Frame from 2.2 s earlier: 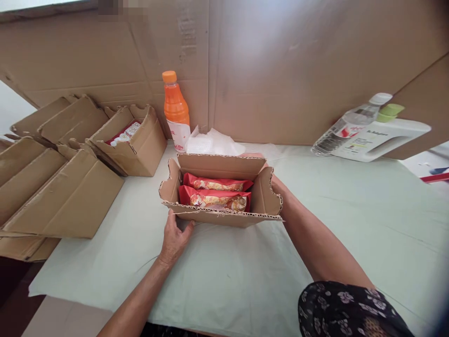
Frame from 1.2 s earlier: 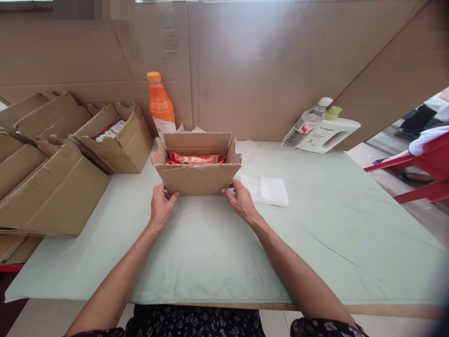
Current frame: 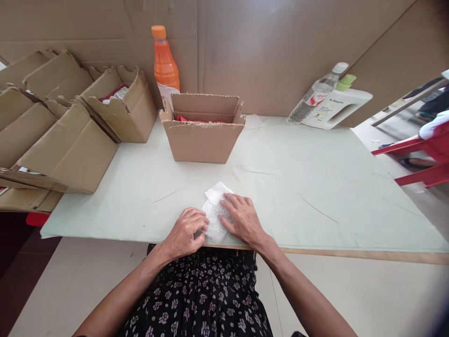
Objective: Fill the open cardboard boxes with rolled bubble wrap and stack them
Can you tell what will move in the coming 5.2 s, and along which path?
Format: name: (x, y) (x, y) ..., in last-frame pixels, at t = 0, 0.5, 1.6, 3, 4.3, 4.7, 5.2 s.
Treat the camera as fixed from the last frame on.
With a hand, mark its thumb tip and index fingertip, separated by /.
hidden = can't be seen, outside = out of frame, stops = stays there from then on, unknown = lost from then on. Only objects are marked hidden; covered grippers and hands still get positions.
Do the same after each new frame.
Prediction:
cardboard box with red snack packets: (203, 131) (203, 131) (203, 131) (203, 131) (203, 131) (204, 141) (207, 172)
bubble wrap strip: (216, 212) (233, 214) (228, 193) (236, 198) (234, 202) (281, 189) (226, 184)
left hand: (200, 230)/(206, 232) (207, 238)/(211, 243) (218, 213)/(221, 218) (221, 210)/(225, 200) (190, 152)/(192, 130) (185, 153)/(191, 154) (191, 197)/(197, 194)
right hand: (225, 210)/(223, 203) (247, 187)/(244, 178) (244, 187)/(240, 185) (237, 223)/(232, 216) (241, 206)/(236, 206) (276, 195)/(279, 187) (241, 178)/(246, 187)

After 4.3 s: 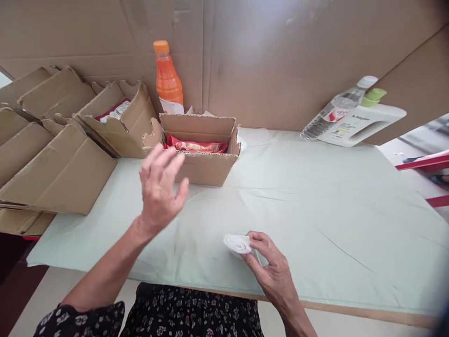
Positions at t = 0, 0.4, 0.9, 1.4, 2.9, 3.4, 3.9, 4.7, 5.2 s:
cardboard box with red snack packets: (197, 152) (203, 169) (203, 213) (199, 210) hidden hidden (413, 159) stops
cardboard box with white snack bags: (119, 120) (119, 120) (119, 120) (119, 120) (119, 120) (119, 120) (119, 120) (131, 129) (147, 220)
bubble wrap strip: (238, 243) (297, 240) (228, 229) (216, 231) hidden hidden hidden hidden hidden
left hand: (187, 182)/(189, 159) (179, 186)/(187, 189) (183, 247)/(190, 248) (155, 237)/(145, 220) (228, 216)/(220, 193) (229, 219)/(232, 211) (232, 219)/(237, 211) (124, 139)/(124, 120) (110, 260)/(76, 235)
right hand: (246, 247)/(240, 246) (290, 243)/(294, 234) (247, 223)/(252, 236) (251, 212)/(259, 207) unknown

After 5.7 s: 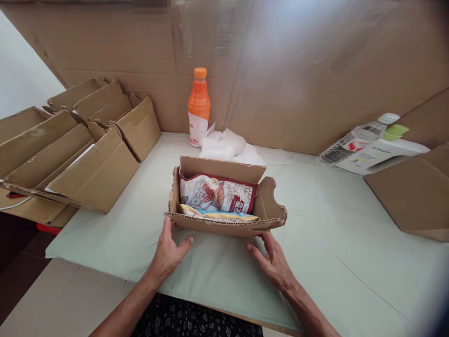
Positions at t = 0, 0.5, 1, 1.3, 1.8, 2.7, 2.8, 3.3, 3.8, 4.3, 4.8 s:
cardboard box with white snack bags: (221, 198) (221, 197) (229, 177) (227, 160) stops
bubble wrap strip: (251, 156) (250, 158) (318, 209) (246, 236) (243, 271) (239, 252) (220, 264) (210, 272) (216, 231) (207, 238) (210, 253)
right hand: (249, 243)/(245, 227) (259, 165)/(255, 163) (339, 204)/(330, 206) (274, 251)/(261, 248) (272, 231)/(266, 231) (253, 201)/(246, 199) (246, 197)/(241, 188) (224, 217)/(217, 209) (234, 269)/(227, 253) (226, 270)/(217, 256) (219, 270)/(211, 261)

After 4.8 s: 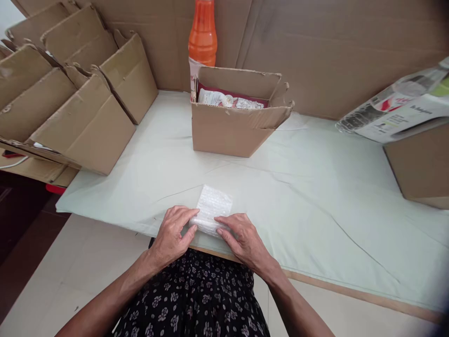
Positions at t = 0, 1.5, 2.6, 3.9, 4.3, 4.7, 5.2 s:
cardboard box with white snack bags: (235, 114) (236, 126) (220, 155) hidden outside hidden hidden
bubble wrap strip: (211, 212) (355, 94) (211, 162) hidden hidden hidden hidden
left hand: (195, 223)/(202, 211) (206, 153)/(217, 157) (189, 191)/(178, 169) (237, 205)/(236, 196) (238, 205)/(240, 200) (219, 194)/(229, 188) (73, 131)/(72, 111)
right hand: (218, 225)/(212, 217) (332, 110)/(327, 102) (251, 192)/(254, 175) unknown

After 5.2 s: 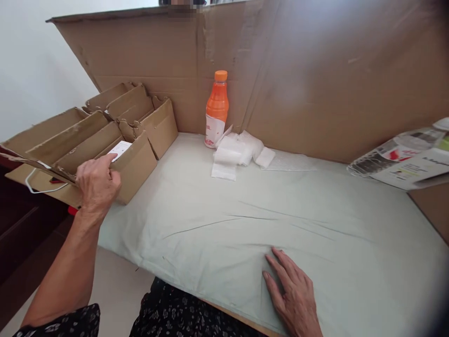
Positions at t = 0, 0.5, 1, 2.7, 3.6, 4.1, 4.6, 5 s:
cardboard box with white carton: (126, 167) (197, 200) (168, 192) (167, 196) (224, 177) (229, 170) stops
bubble wrap strip: (227, 161) (227, 161) (227, 161) (226, 173) (255, 202) (282, 229) (228, 258) (215, 261)
left hand: (111, 168)/(114, 153) (143, 238)/(132, 218) (157, 216)/(143, 197) (163, 218)/(153, 203) (200, 196)/(192, 184) (201, 228)/(198, 213) (212, 253)/(222, 244) (201, 258)/(209, 246)
right hand: (269, 272)/(266, 256) (251, 265)/(259, 237) (221, 239)/(219, 212) (235, 180)/(236, 176) (259, 188)/(261, 196) (293, 262)/(291, 259) (240, 309)/(237, 277) (230, 315)/(226, 319)

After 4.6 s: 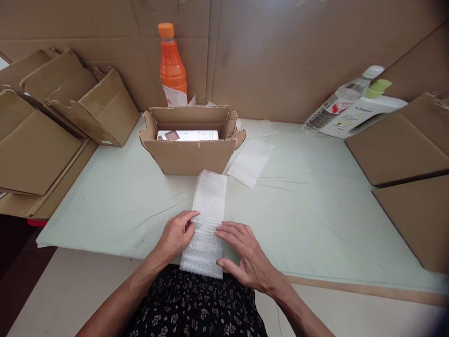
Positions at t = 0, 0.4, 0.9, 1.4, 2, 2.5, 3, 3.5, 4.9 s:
bubble wrap strip: (206, 225) (194, 231) (191, 222) (188, 219) (184, 218) (181, 225) (180, 231) (236, 124) (217, 125)
left hand: (191, 224)/(200, 214) (180, 231)/(188, 219) (179, 234)/(182, 214) (177, 242)/(183, 226) (178, 232)/(181, 216) (177, 230)/(178, 211) (181, 231)/(174, 205) (185, 209)/(185, 199) (187, 216)/(194, 208)
right hand: (217, 261)/(213, 238) (210, 268)/(207, 272) (207, 233)/(205, 221) (206, 242)/(200, 233) (202, 240)/(199, 226) (200, 238)/(196, 224) (197, 240)/(197, 219) (247, 135)/(254, 117) (223, 124)/(225, 126)

